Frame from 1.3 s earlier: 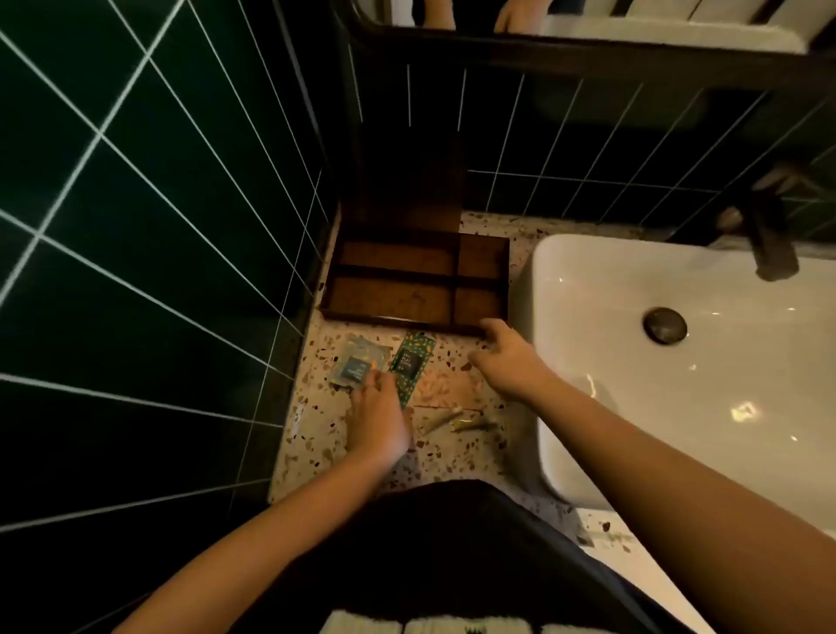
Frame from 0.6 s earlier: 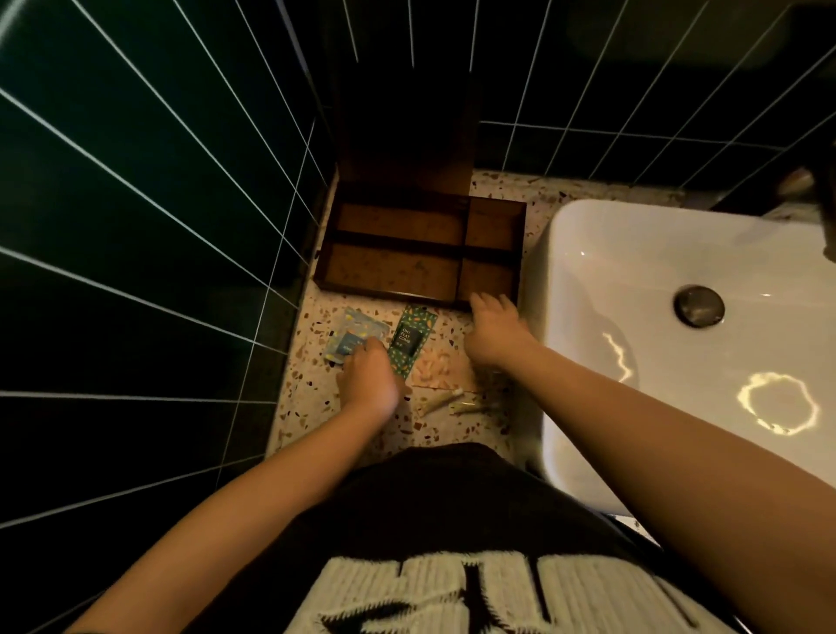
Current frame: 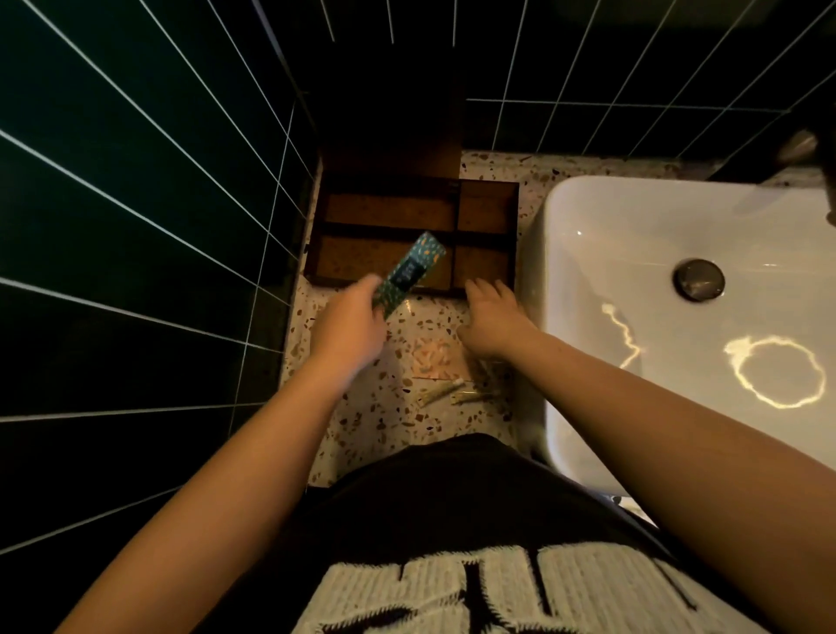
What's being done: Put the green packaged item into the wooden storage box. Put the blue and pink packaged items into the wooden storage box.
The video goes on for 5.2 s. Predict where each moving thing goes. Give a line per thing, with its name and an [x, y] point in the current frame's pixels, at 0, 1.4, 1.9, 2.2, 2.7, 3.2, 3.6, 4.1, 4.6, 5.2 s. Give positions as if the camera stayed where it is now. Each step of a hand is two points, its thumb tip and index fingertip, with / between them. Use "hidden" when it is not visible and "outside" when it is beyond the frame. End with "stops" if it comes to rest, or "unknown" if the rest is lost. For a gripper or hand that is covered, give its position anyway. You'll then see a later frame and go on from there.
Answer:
green patterned packet: [406, 275] [384, 252] stops
pale blue square sachet: hidden hidden hidden [361, 329] [358, 337] [344, 265] [345, 245] [348, 252] [339, 247] [339, 248]
pink sachet: [438, 358] [438, 358] [438, 358] [427, 358] [431, 342] [412, 251] [385, 251] [379, 267] [391, 269] [396, 267]
left hand: [379, 307]/[389, 287] [407, 272]/[400, 254] [372, 300]/[369, 284] [364, 343]/[345, 312] [359, 337]/[345, 306] [333, 256]/[323, 226] [330, 239]/[329, 204] [341, 267]/[336, 228] [367, 264]/[357, 240] [369, 284]/[366, 262]
right hand: [460, 329]/[470, 277] [457, 329]/[470, 277] [447, 337]/[438, 308] [439, 369]/[437, 333] [438, 339]/[436, 335] [421, 242]/[415, 232] [399, 242]/[386, 233] [392, 255]/[382, 235] [408, 291]/[399, 267] [423, 289]/[415, 264]

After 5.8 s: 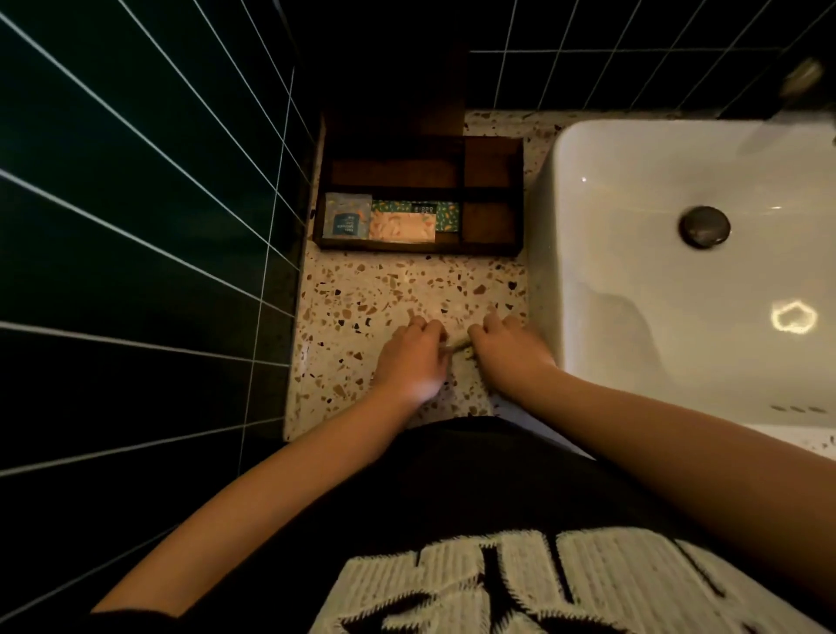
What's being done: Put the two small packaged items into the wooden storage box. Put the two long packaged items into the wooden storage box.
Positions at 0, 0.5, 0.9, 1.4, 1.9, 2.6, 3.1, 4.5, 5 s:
small slim pale packet: [453, 345] [443, 359] [420, 313] [426, 216] [442, 225] stops
small slim pale packet: [483, 331] [477, 315] [473, 302] [451, 207] [451, 225] stops
left hand: [447, 350]/[442, 335] [428, 361]/[426, 359] [415, 295]/[417, 301] [420, 194]/[424, 196] [437, 197]/[436, 198] [439, 215]/[445, 213] [581, 276]/[591, 275] unknown
right hand: [492, 354]/[480, 335] [492, 361]/[482, 353] [470, 282]/[470, 284] [461, 177]/[458, 179] [456, 197]/[459, 192] [483, 229]/[482, 221] [640, 291]/[637, 284] outside outside

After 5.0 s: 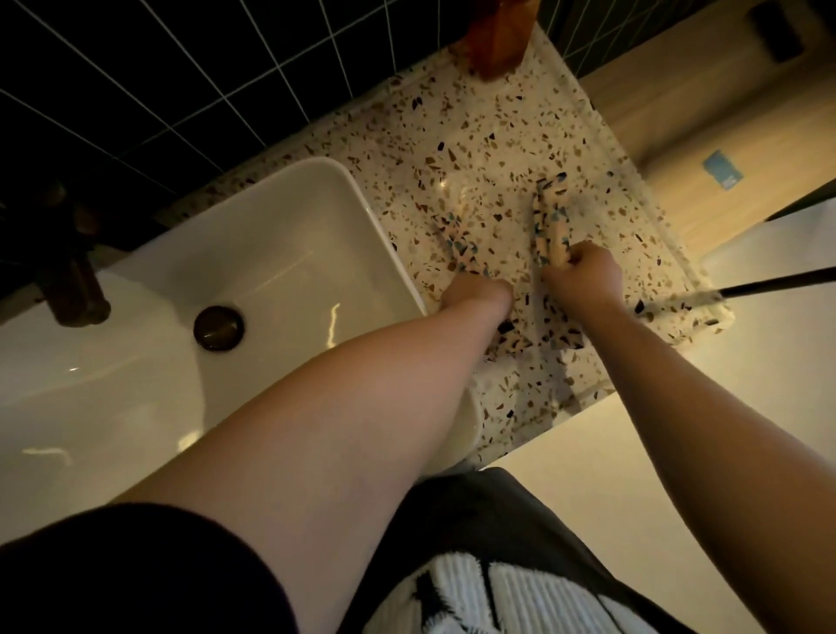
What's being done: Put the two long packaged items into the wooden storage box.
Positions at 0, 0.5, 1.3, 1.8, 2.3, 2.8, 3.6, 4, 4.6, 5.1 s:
long terrazzo-print packet: [472, 268] [261, 393] outside outside outside outside outside outside hidden hidden
wider long terrazzo-print packet: [555, 259] [454, 273] outside outside outside outside outside outside outside outside
left hand: [497, 284]/[481, 289] [369, 315]/[367, 284] outside outside outside outside outside outside stops
right hand: [549, 269]/[558, 270] [432, 278]/[456, 289] outside outside outside outside outside outside outside outside

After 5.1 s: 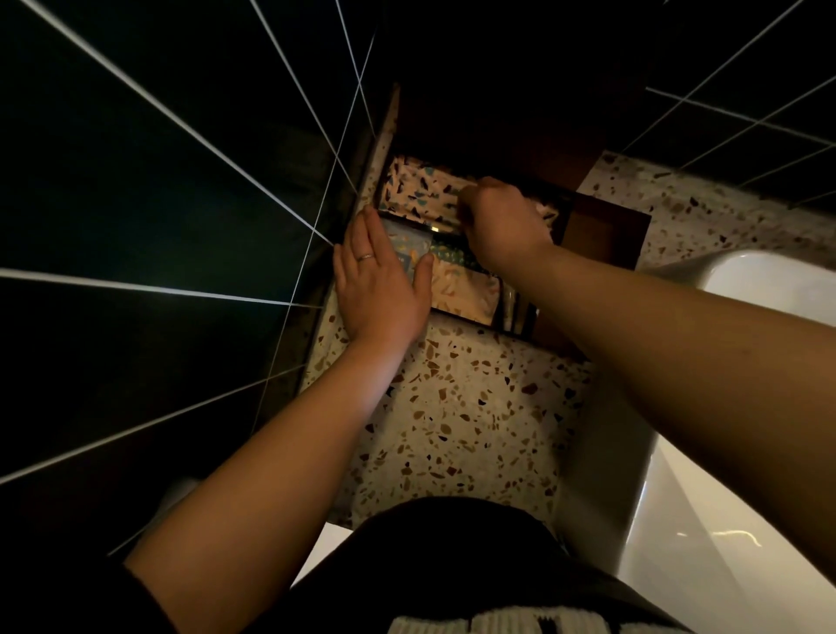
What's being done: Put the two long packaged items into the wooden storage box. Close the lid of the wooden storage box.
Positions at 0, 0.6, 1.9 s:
wider long terrazzo-print packet: [455, 201] [475, 207] hidden
dark wooden box lid: [512, 89] [516, 87] [474, 233]
left hand: [425, 252]/[364, 209] [435, 202]/[379, 154] [390, 205]/[383, 200]
right hand: [479, 222]/[468, 211] [567, 199]/[580, 168] [556, 292]/[558, 275]

